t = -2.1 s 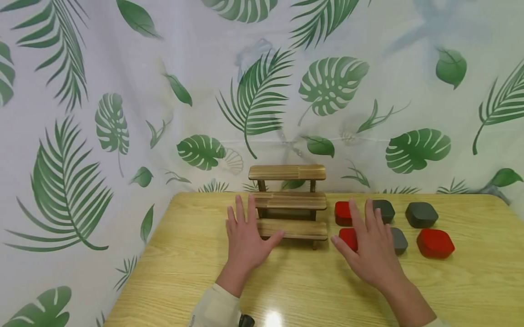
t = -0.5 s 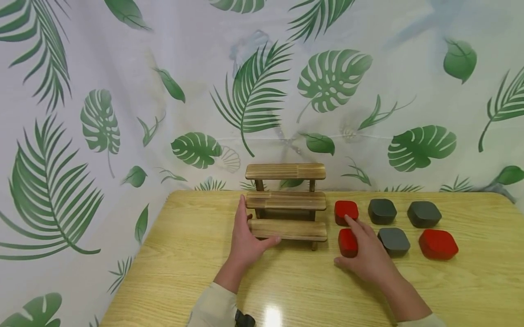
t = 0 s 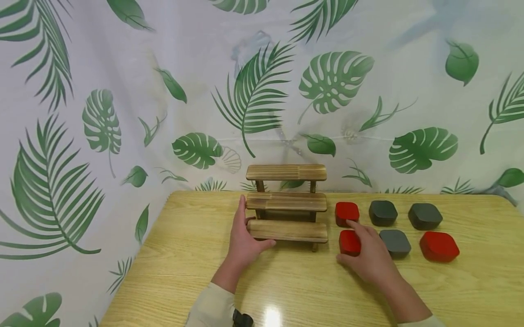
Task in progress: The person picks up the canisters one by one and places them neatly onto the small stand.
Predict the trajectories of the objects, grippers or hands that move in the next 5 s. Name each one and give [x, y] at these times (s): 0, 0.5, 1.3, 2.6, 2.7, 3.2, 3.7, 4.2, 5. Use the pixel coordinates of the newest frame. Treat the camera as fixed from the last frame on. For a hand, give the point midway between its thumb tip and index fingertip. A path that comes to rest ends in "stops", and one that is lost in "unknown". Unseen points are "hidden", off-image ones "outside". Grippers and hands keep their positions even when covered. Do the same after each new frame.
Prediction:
red canister: [350, 243] [351, 243] [350, 244] [350, 241] [349, 241] [347, 234] [345, 229] [341, 222] [333, 209]
right hand: [343, 232] [343, 233] [344, 236] [342, 232] [341, 231] [340, 224] [338, 219] [334, 213] [326, 201]

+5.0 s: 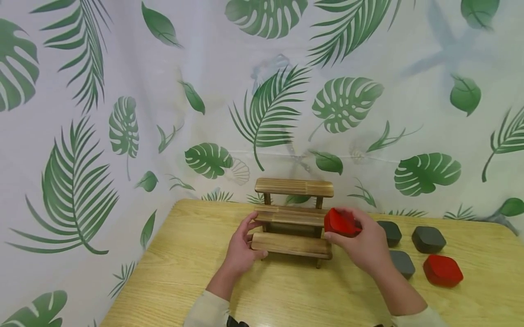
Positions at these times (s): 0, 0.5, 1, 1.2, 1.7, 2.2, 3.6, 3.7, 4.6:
red canister: [341, 223] [335, 214] [328, 208] [323, 204] [316, 197] [307, 189] [285, 179] [284, 178] [276, 178]
right hand: [333, 216] [329, 207] [322, 202] [317, 198] [310, 191] [302, 185] [283, 175] [281, 175] [273, 176]

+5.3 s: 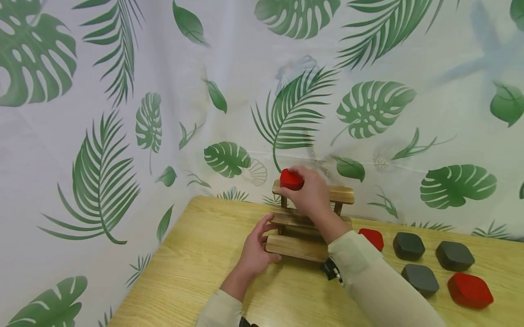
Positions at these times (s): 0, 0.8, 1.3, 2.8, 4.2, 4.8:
right hand: [290, 178] [300, 179] [305, 180] [333, 186] [348, 197] [351, 202]

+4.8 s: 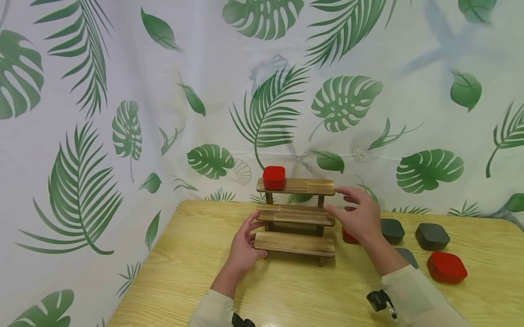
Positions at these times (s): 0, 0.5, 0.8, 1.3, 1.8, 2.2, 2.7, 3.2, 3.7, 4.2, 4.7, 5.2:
red canister: [349, 236] [349, 236] [349, 236] [349, 236] [349, 236] [354, 227] [354, 227] [354, 227] [355, 222] [357, 214] [356, 207] [355, 201]
right hand: [332, 194] [343, 199] [347, 204] [348, 209] [348, 214] [348, 220] [346, 223] [346, 223] [348, 215] [349, 207] [348, 201] [347, 196]

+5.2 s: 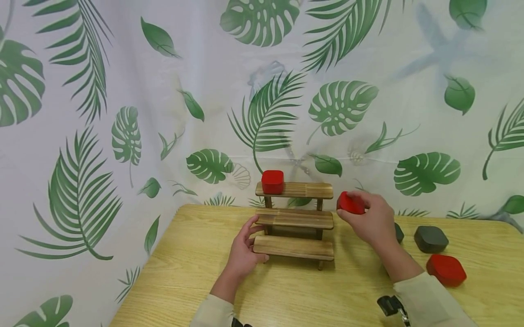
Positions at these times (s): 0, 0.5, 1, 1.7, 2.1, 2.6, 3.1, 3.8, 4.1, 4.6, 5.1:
red canister: [351, 203] [349, 198] [346, 193] [336, 187] [330, 185] [321, 184] [317, 182] stops
right hand: [345, 198] [344, 193] [341, 188] [332, 183] [326, 181] [317, 180] [312, 179] [310, 179] [309, 179] [318, 183] [323, 187]

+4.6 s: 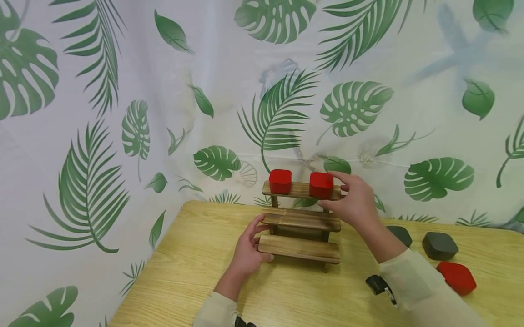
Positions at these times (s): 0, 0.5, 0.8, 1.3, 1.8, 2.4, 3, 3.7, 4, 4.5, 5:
right hand: [326, 184] [332, 189] [336, 192] [343, 199] [352, 208] [366, 221] [379, 236] [385, 247] [386, 251] [392, 253] [395, 256]

